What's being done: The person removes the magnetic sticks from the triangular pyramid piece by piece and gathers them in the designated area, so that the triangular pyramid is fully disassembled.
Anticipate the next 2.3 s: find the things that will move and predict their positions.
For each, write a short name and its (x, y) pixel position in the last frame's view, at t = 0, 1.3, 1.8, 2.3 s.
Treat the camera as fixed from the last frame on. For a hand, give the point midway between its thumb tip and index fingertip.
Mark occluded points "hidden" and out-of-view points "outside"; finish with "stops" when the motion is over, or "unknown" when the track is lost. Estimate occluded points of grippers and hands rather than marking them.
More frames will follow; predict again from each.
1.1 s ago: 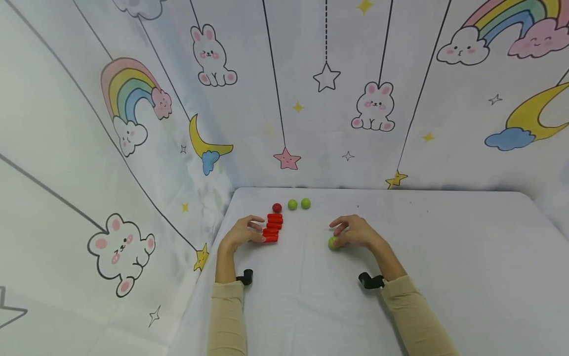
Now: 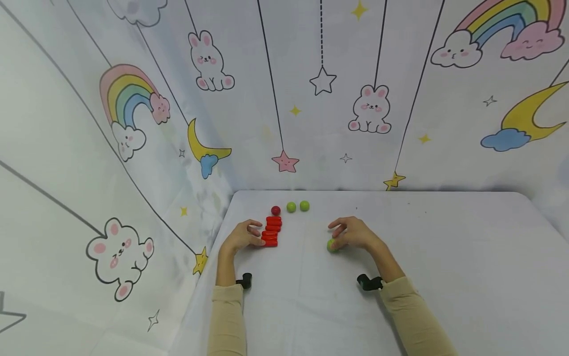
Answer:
green magnetic ball: (332, 245) (321, 214) (317, 208) (315, 208)
right hand: (332, 238) (320, 212) (318, 207) (316, 206)

